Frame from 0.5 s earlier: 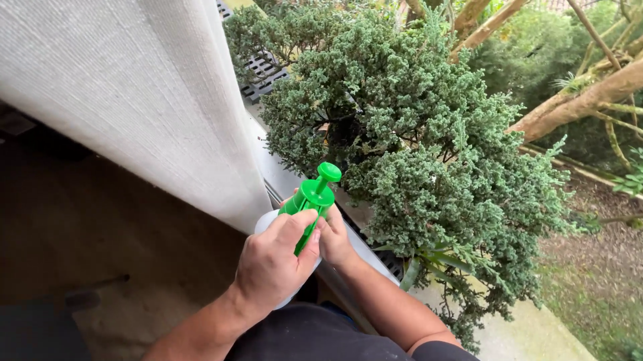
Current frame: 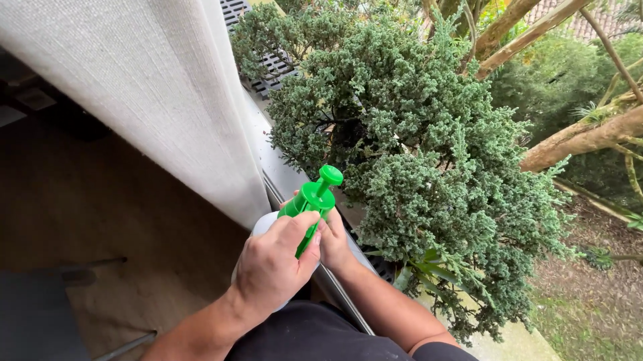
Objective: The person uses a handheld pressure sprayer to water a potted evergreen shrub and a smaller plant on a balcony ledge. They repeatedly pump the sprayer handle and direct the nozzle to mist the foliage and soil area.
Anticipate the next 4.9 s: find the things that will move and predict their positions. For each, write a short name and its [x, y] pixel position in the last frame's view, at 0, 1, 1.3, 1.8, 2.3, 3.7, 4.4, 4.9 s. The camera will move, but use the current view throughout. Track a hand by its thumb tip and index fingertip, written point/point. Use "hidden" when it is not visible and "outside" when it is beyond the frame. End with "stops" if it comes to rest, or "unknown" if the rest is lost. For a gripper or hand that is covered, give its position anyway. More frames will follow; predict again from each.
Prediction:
white pump sprayer with green top: [293, 234] [304, 237] [306, 237] [310, 240] [311, 243] [305, 241] [301, 241] [292, 239]
left hand: [315, 236]/[314, 219] [320, 237]/[316, 219] [322, 238]/[313, 222] [326, 244]/[313, 227] [327, 248]/[315, 233] [327, 247]/[319, 233] [321, 251]/[315, 238] [308, 242]/[306, 225]
right hand: [313, 221]/[296, 194] [324, 219]/[312, 202] [325, 217]/[312, 201] [327, 219]/[311, 203] [329, 218]/[312, 207] [332, 217]/[315, 211] [329, 220]/[313, 216] [320, 218]/[286, 211]

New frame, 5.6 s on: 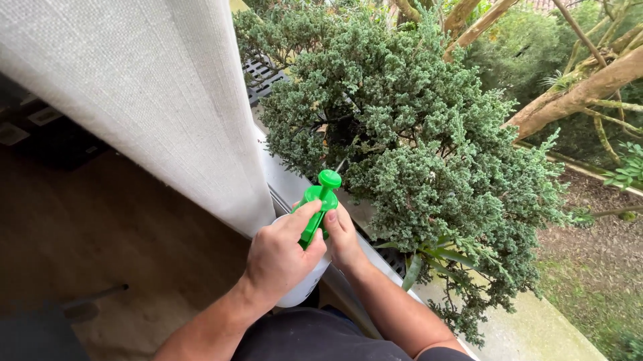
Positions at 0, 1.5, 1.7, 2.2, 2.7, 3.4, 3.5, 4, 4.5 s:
white pump sprayer with green top: [303, 239] [293, 234] [292, 236] [299, 239] [303, 217] [303, 201] [300, 203] [290, 217] [278, 226]
left hand: [316, 232]/[318, 202] [311, 225]/[311, 199] [309, 227]/[309, 198] [314, 232]/[319, 201] [326, 194]/[338, 173] [325, 177]/[332, 161] [322, 177]/[328, 163] [311, 190]/[316, 174] [295, 208]/[298, 180]
right hand: [331, 213]/[306, 201] [321, 205]/[292, 201] [320, 207]/[290, 202] [327, 218]/[299, 198] [336, 200]/[315, 177] [340, 175]/[319, 161] [338, 175]/[317, 162] [348, 193]/[330, 182] [338, 205]/[319, 194]

